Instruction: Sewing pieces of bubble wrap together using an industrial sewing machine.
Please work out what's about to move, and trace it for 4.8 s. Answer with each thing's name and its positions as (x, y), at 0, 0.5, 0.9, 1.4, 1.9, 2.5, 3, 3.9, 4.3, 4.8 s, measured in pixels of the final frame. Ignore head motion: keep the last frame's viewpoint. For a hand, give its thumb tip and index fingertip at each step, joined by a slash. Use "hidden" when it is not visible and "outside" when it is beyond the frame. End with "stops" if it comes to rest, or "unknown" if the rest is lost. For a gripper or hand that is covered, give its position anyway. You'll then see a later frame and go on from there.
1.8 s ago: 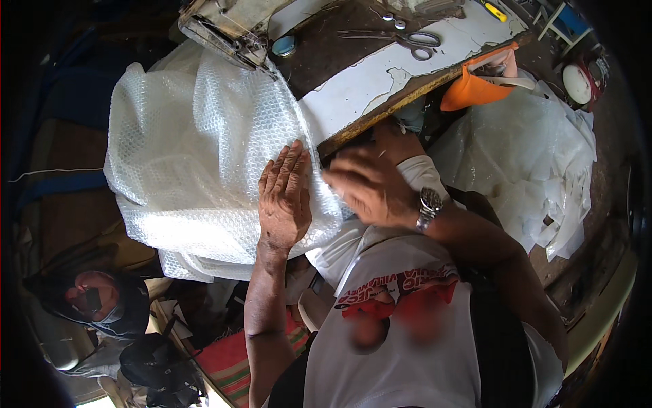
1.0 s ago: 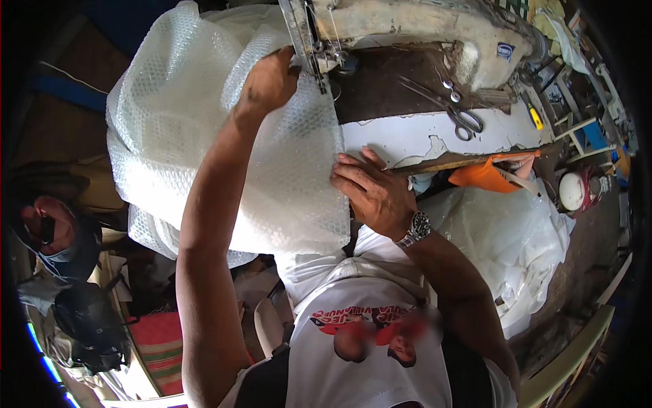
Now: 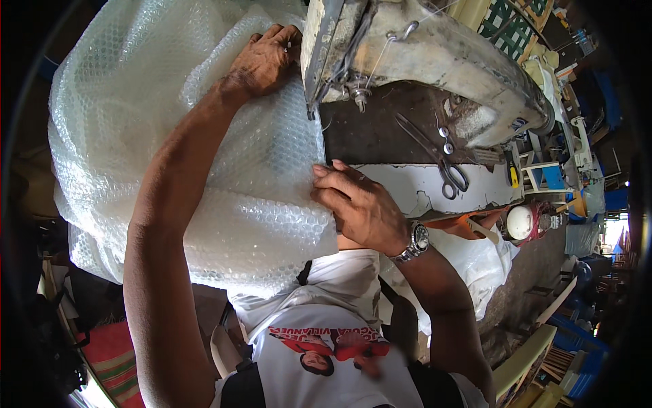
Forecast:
translucent bubble wrap sheets: (199, 153) (231, 146) (223, 159) (205, 171) (192, 159) (210, 170) (206, 202) (204, 182) (200, 158) (208, 162)
left hand: (291, 57)/(302, 45) (310, 45)/(322, 35) (254, 34)/(265, 8) (124, 227)/(109, 204) (102, 163)/(100, 150) (211, 221)/(208, 191) (228, 362)/(245, 339) (281, 337)/(308, 322) (287, 304)/(304, 290) (292, 295)/(301, 284)
right hand: (335, 208)/(314, 195) (298, 160)/(301, 159) (297, 137)/(293, 135) (335, 248)/(338, 220) (280, 308)/(289, 297) (293, 298)/(308, 290) (300, 298)/(318, 291) (316, 298)/(321, 289) (338, 147)/(311, 126) (332, 185)/(310, 154)

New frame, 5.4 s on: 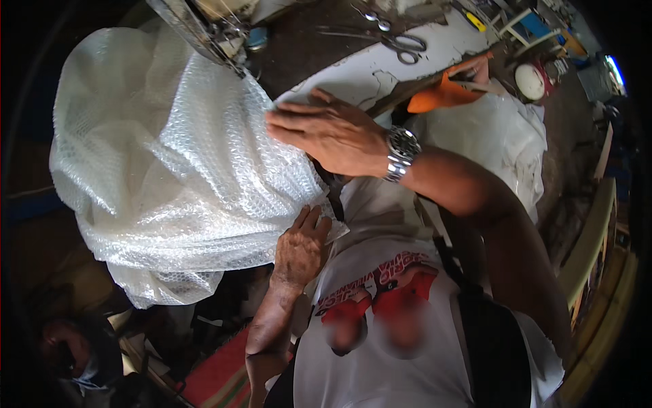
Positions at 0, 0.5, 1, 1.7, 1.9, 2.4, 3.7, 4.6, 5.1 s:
translucent bubble wrap sheets: (188, 168) (175, 166) (167, 172) (175, 170) (166, 162) (177, 161) (179, 157) (189, 154) (174, 145)
left hand: (320, 237)/(324, 223) (343, 255)/(335, 224) (222, 98)/(213, 90) (225, 75)/(217, 59) (225, 72)/(218, 50) (212, 68)/(206, 52) (252, 271)/(241, 263) (221, 273)/(208, 272) (210, 266)/(180, 209)
right hand: (309, 141)/(272, 128) (310, 161)/(283, 145) (307, 169)/(290, 163) (319, 173)/(303, 170) (314, 169)/(299, 167) (290, 143)/(289, 137) (354, 185)/(344, 177) (316, 199)/(307, 189) (324, 184)/(321, 185)

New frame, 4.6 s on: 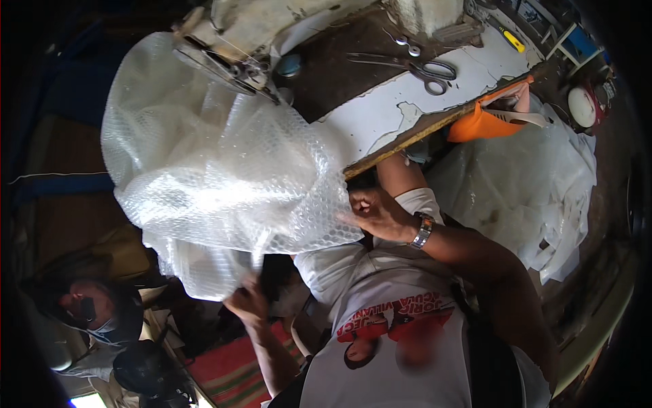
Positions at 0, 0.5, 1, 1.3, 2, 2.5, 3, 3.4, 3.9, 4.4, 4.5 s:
translucent bubble wrap sheets: (224, 168) (209, 161) (217, 167) (219, 166) (224, 159) (237, 140) (213, 163) (218, 168) (218, 168) (223, 182) (225, 185)
left hand: (244, 271)/(234, 268) (229, 264)/(212, 213) (185, 249)/(186, 251) (227, 302)/(203, 274) (321, 262)/(302, 204) (255, 191)/(248, 162) (263, 220)/(266, 189) (298, 236)/(308, 207) (313, 230)/(315, 219) (332, 229)/(327, 221) (335, 230)/(329, 221)
right hand: (339, 220)/(333, 210) (348, 207)/(346, 207) (332, 218)/(331, 216) (331, 214)/(329, 212) (333, 212)/(326, 218) (304, 215)/(300, 219) (326, 192)/(320, 201) (327, 214)/(321, 226) (354, 234)/(353, 229) (320, 117)/(292, 118) (324, 121)/(297, 120)

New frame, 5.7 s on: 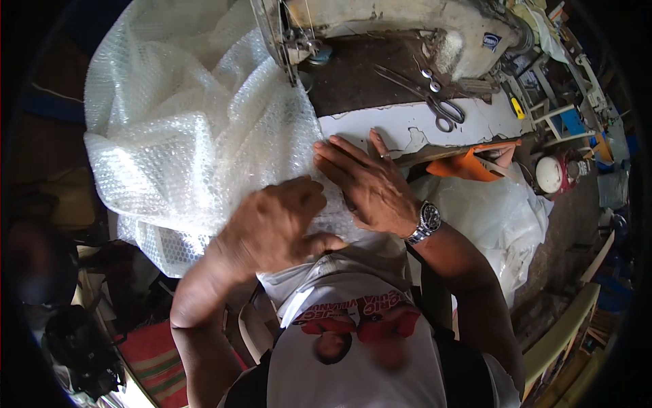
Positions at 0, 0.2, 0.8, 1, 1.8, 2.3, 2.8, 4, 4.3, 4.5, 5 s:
translucent bubble wrap sheets: (204, 138) (199, 130) (193, 124) (191, 122) (202, 126) (201, 109) (188, 81) (179, 87) (187, 116) (181, 101) (189, 100)
left hand: (337, 232)/(317, 199) (313, 169)/(296, 128) (262, 83)/(258, 76) (265, 62)/(264, 51) (272, 65)/(276, 53) (275, 43)/(278, 32) (275, 43)/(273, 29) (155, 193)/(149, 195) (275, 228)/(273, 196) (266, 158)/(263, 136) (281, 162)/(279, 130)
right hand: (348, 193)/(322, 161) (341, 184)/(318, 166) (331, 185)/(319, 176) (331, 186)/(319, 179) (334, 185)/(332, 176) (328, 162)/(320, 144) (310, 136)/(302, 124) (312, 129)/(300, 121) (307, 121)/(314, 117) (307, 114)/(318, 112) (348, 178)/(347, 159)

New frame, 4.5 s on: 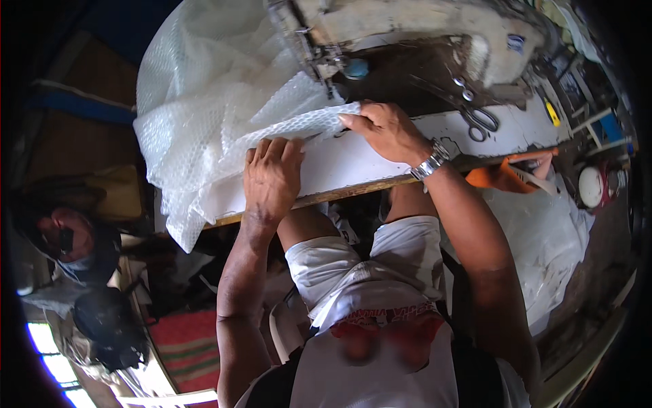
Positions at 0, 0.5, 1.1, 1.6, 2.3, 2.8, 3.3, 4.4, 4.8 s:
translucent bubble wrap sheets: (224, 112) (231, 112) (225, 96) (232, 100) (232, 111) (236, 110) (234, 117) stops
left hand: (305, 166)/(302, 146) (317, 170)/(315, 140) (307, 151)/(307, 132) (300, 160)/(325, 138) (309, 162)/(328, 138) (320, 161)/(334, 141) (341, 184)/(343, 151) (346, 203)/(343, 149) (340, 211)/(338, 149)
right hand: (343, 125)/(354, 123) (380, 187)/(379, 169) (272, 211)/(271, 176) (280, 204)/(273, 186) (366, 196)/(362, 180) (312, 212)/(314, 176) (349, 124)/(336, 105) (363, 171)/(356, 138) (364, 178)/(356, 149)

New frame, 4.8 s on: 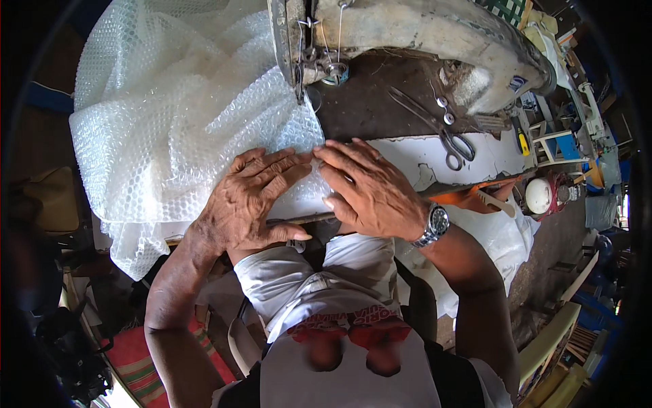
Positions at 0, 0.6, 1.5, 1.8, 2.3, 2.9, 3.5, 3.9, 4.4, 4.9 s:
translucent bubble wrap sheets: (183, 122) (193, 119) (165, 106) (160, 92) (152, 86) (167, 94) (161, 100) (169, 88) (167, 92) (166, 95)
left hand: (306, 237)/(305, 166) (299, 225)/(304, 163) (286, 184)/(296, 136) (286, 173)/(289, 130) (288, 161)/(290, 123) (288, 86)/(290, 71) (283, 73)/(286, 64) (277, 68)/(279, 59) (261, 62)/(264, 52) (260, 64)/(259, 59)
right hand: (332, 201)/(324, 167) (327, 201)/(318, 165) (317, 168)/(313, 131) (312, 160)/(312, 122) (305, 150)/(315, 114) (307, 151)/(312, 117) (306, 146)/(314, 112) (365, 187)/(374, 152) (427, 196)/(439, 167) (560, 64)/(557, 63)

